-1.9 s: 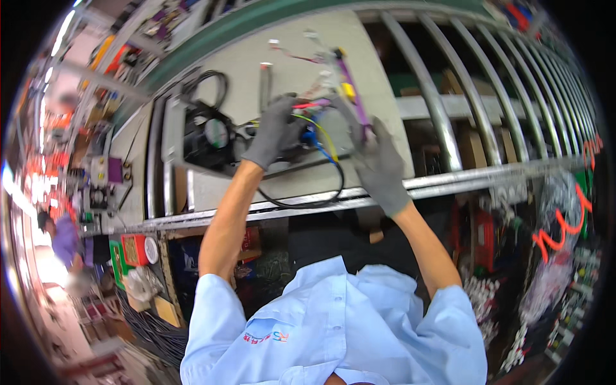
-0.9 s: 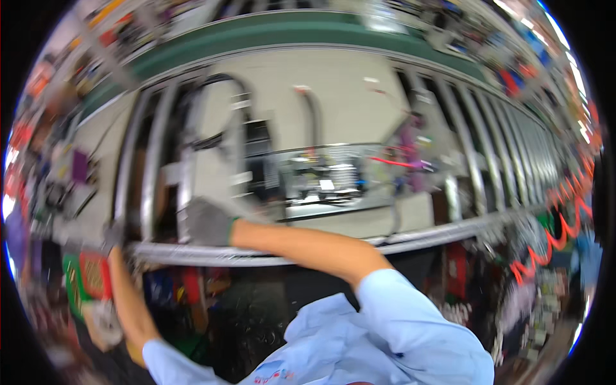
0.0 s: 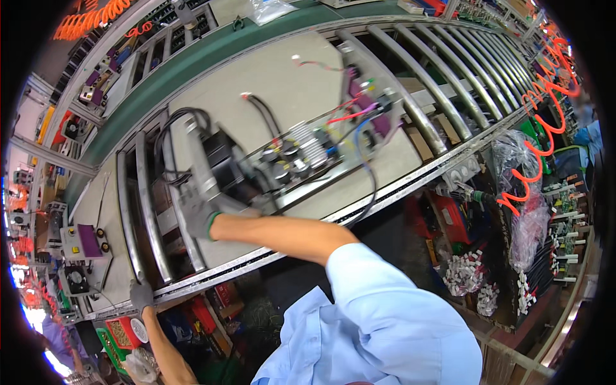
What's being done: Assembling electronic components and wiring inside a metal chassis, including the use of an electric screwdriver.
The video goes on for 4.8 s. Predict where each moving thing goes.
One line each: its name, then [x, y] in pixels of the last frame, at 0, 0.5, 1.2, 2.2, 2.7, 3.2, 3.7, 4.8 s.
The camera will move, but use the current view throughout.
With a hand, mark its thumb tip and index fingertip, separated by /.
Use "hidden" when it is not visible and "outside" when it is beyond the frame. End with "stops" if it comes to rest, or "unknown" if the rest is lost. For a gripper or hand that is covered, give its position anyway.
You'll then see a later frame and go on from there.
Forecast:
wired metal chassis with circuit board: [296, 159] [478, 93] hidden hidden hidden hidden hidden hidden
beige pallet board: [284, 130] [435, 94] hidden hidden hidden hidden hidden hidden
beige pallet board: [104, 241] [126, 212] [167, 194] [231, 157] stops
metal chassis with fan and purple grille: [87, 262] [102, 231] [134, 211] [233, 165] [242, 177] [250, 205] [221, 240] [253, 171]
coiled black power cord: hidden hidden hidden [142, 222] [142, 222] [142, 222] [162, 224] [158, 219]
left hand: [139, 274]/[136, 284] [177, 259]/[169, 262] [246, 237]/[221, 218] [225, 216]/[176, 214] [206, 204]/[197, 193] [195, 199]/[192, 206] [166, 211]/[174, 215] [161, 368]/[159, 377]
right hand: [190, 223]/[183, 206] [394, 126]/[401, 102] [352, 148]/[350, 126] [306, 131]/[307, 116] [321, 143]/[328, 127] [333, 140]/[349, 135] [277, 272]/[233, 237] [193, 225]/[177, 193]

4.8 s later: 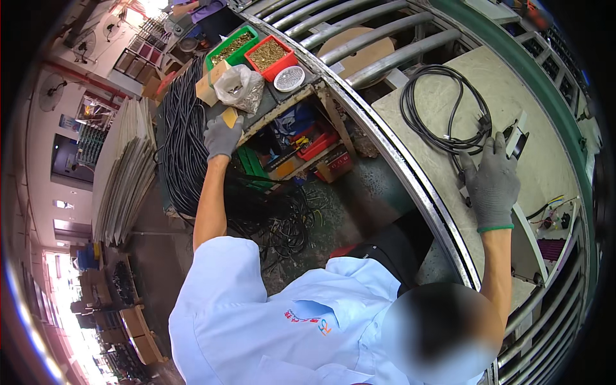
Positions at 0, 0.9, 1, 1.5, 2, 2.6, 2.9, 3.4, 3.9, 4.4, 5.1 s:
metal chassis with fan and purple grille: [522, 217] [497, 206] [499, 210] [505, 210] stops
yellow insulating sheet: [229, 118] [288, 70] [311, 65] [528, 204] [528, 210] [527, 203] stops
silver power screwdriver: hidden hidden hidden hidden hidden hidden hidden hidden hidden outside [468, 325]
left hand: [239, 116]/[223, 115] [257, 56]/[291, 51] [278, 47]/[314, 44] [538, 192]/[536, 187] [529, 178]/[534, 165] [284, 74]/[282, 70] [234, 82]/[231, 80] [232, 87]/[230, 86] [230, 68]/[231, 67] [477, 247]/[479, 244] [432, 174]/[440, 166]
right hand: [469, 157]/[492, 136] [513, 228]/[526, 232] [510, 225]/[526, 228] [481, 282]/[498, 278] [476, 282]/[491, 277] [506, 266]/[510, 266] [508, 282]/[511, 281] [503, 351]/[504, 355] [473, 384]/outside outside [450, 335]/[451, 331]

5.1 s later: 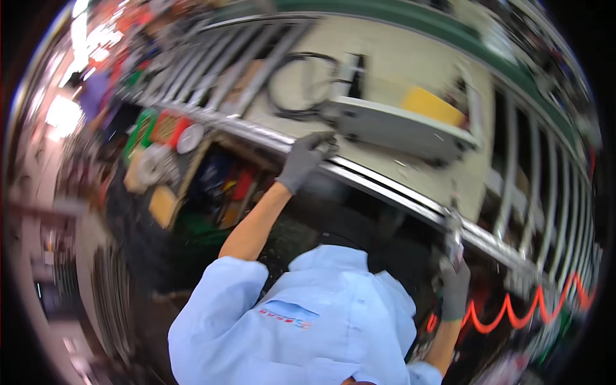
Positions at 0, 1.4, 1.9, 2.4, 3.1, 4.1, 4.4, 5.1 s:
silver power screwdriver: [453, 241] [454, 233] [448, 235] [443, 234] [434, 234] [413, 253] [406, 261] [411, 256]
left hand: [327, 144]/[332, 133] [170, 126]/[169, 127] [165, 128]/[164, 128] [180, 103]/[181, 100] [396, 170]/[402, 163] [410, 182]/[410, 189] [407, 189]/[404, 199] [399, 189]/[398, 198]
right hand: [442, 260]/[442, 257] [440, 254]/[440, 256] [436, 252]/[436, 257] [430, 251]/[431, 252] [422, 253]/[422, 253] [401, 277]/[411, 269] [397, 282]/[408, 274] [404, 283]/[413, 269]

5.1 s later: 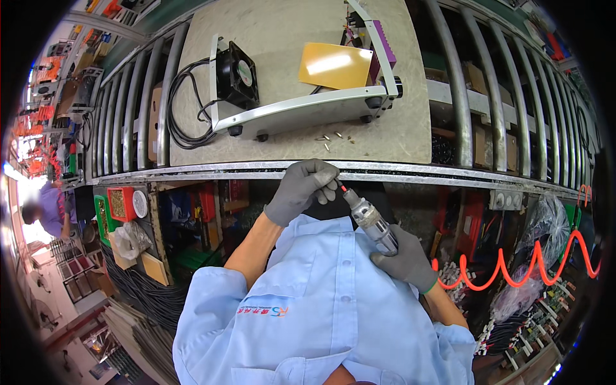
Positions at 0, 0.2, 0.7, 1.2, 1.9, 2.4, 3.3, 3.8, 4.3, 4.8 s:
yellow insulating sheet: [335, 65] [335, 65] [335, 65] [335, 65] [338, 72] [324, 107] [314, 131] [317, 132] [346, 127] hidden
silver power screwdriver: [373, 225] [374, 216] [373, 188] [369, 190] [365, 199] [372, 204] [392, 249] [399, 248] [385, 209] [375, 179]
left hand: [330, 171]/[336, 175] [329, 158]/[329, 149] [316, 161]/[323, 152] [306, 162]/[317, 152] [327, 57]/[328, 52] [293, 108]/[303, 102] [286, 122]/[307, 112] [287, 127]/[313, 114] [288, 133]/[292, 133] [350, 95]/[352, 97]
right hand: [374, 256]/[382, 236] [370, 246]/[379, 228] [364, 224]/[375, 205] [357, 223]/[371, 207] [349, 226]/[367, 213] [353, 231]/[369, 217] [368, 253]/[383, 224] [373, 251]/[389, 227] [365, 230]/[377, 215] [360, 212]/[370, 209]

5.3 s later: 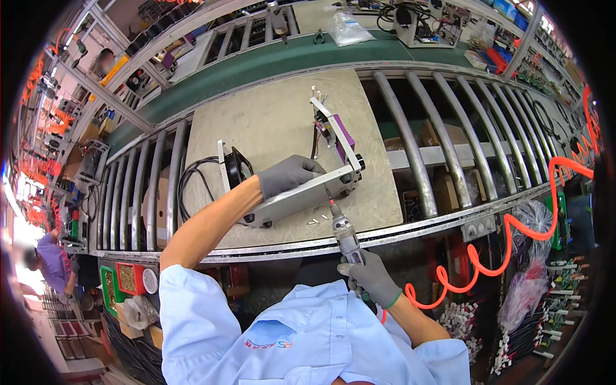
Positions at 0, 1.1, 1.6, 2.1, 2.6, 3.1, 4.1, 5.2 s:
metal chassis with fan and purple grille: [300, 195] [300, 195] [300, 195] [300, 195] [300, 195] [305, 180] [308, 176] [309, 174]
silver power screwdriver: [347, 241] [374, 249] [365, 266] [339, 280] [324, 258] [317, 255] [310, 245] [308, 249]
left hand: [322, 181]/[325, 183] [334, 220]/[335, 212] [329, 217]/[331, 213] [298, 240]/[300, 241] [261, 191]/[255, 176] [277, 186]/[275, 184] [280, 187]/[278, 184] [289, 230]/[287, 224]
right hand: [341, 269]/[345, 266] [366, 270]/[373, 269] [359, 288]/[368, 282] [341, 305]/[347, 289] [322, 282]/[329, 275] [315, 278]/[323, 273] [309, 269]/[315, 265] [307, 273]/[311, 273]

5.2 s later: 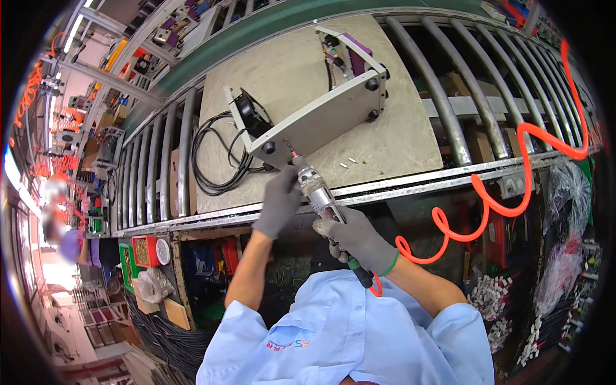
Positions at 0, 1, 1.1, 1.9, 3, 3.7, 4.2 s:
silver power screwdriver: [320, 197] [319, 197] [320, 198] [335, 197] [336, 194] [319, 199] [357, 224]
left hand: [302, 181]/[300, 175] [282, 131]/[279, 133] [284, 130]/[279, 133] [288, 132]/[284, 136] [289, 129]/[281, 135] [288, 131]/[277, 134] [308, 122]/[308, 110]
right hand: [318, 226]/[324, 228] [318, 222]/[323, 228] [318, 221]/[322, 227] [333, 225]/[340, 225] [335, 220]/[342, 219] [319, 221]/[322, 227] [353, 255]/[361, 246]

